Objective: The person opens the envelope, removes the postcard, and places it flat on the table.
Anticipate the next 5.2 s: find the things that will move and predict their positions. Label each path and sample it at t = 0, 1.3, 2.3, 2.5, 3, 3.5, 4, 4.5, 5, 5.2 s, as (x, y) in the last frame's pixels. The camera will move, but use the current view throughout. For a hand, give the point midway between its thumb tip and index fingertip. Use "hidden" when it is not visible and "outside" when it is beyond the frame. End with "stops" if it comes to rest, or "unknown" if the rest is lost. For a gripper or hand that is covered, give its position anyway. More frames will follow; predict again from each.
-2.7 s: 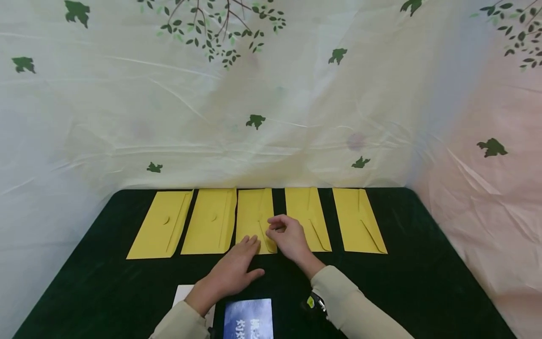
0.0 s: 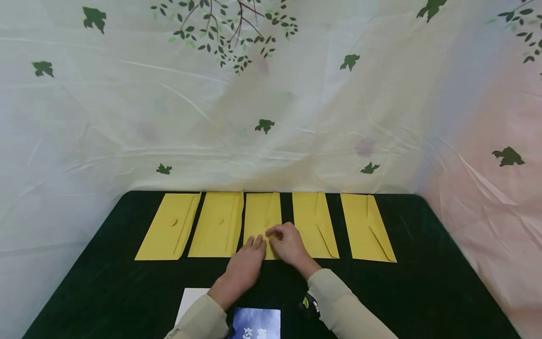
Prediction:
right hand: (270, 236) (277, 231) (292, 225) (293, 225) (288, 224) (285, 223) (280, 223) (280, 222) (280, 225) (281, 227)

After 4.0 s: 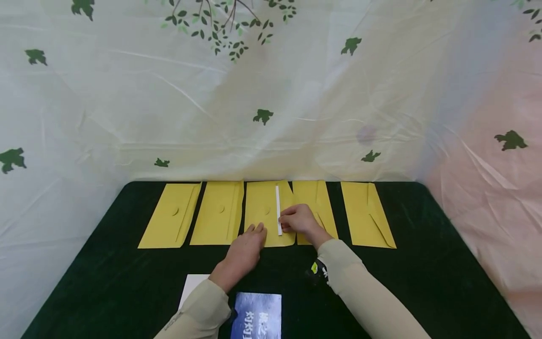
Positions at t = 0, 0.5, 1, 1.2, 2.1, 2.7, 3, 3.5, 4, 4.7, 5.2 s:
right hand: (280, 217) (280, 216) (280, 219) (281, 221) (283, 221) (284, 221) (284, 220) (286, 222) (287, 222) (289, 222) (292, 222)

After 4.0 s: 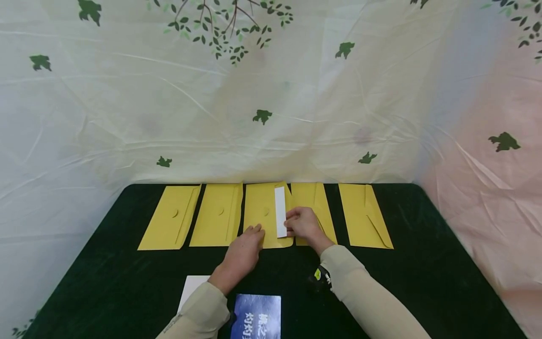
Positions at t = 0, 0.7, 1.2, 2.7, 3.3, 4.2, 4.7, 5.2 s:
white postcard: (280, 211) (282, 211) (283, 211) (287, 214) (286, 211) (289, 210) stops
right hand: (285, 220) (287, 219) (290, 219) (297, 221) (297, 217) (302, 217) (305, 220) (307, 220)

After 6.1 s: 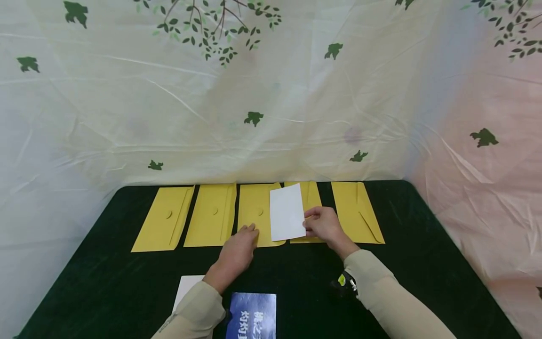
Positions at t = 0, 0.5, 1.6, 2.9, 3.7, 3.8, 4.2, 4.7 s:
yellow envelope: (310, 202) (310, 202) (310, 202) (310, 202) (310, 202) (310, 202) (308, 219) (307, 214)
white postcard: (287, 212) (289, 212) (303, 245) (317, 314) stops
left hand: (259, 238) (259, 240) (262, 250) (281, 237) (301, 245) (304, 246) (311, 242) (314, 242)
right hand: (305, 218) (308, 219) (325, 254) unknown

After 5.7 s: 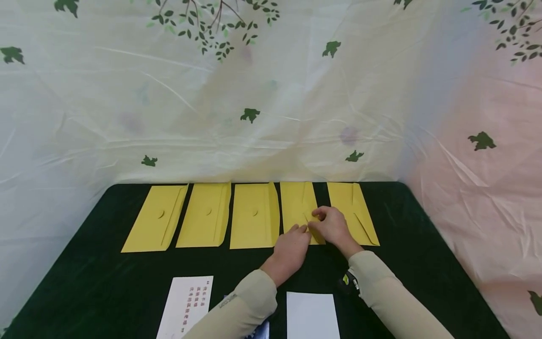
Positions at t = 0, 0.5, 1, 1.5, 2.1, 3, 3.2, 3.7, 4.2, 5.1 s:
right hand: (312, 219) (313, 218) (315, 217) (316, 216) (319, 215) (328, 212) (329, 212) (328, 208) (323, 209) (323, 208)

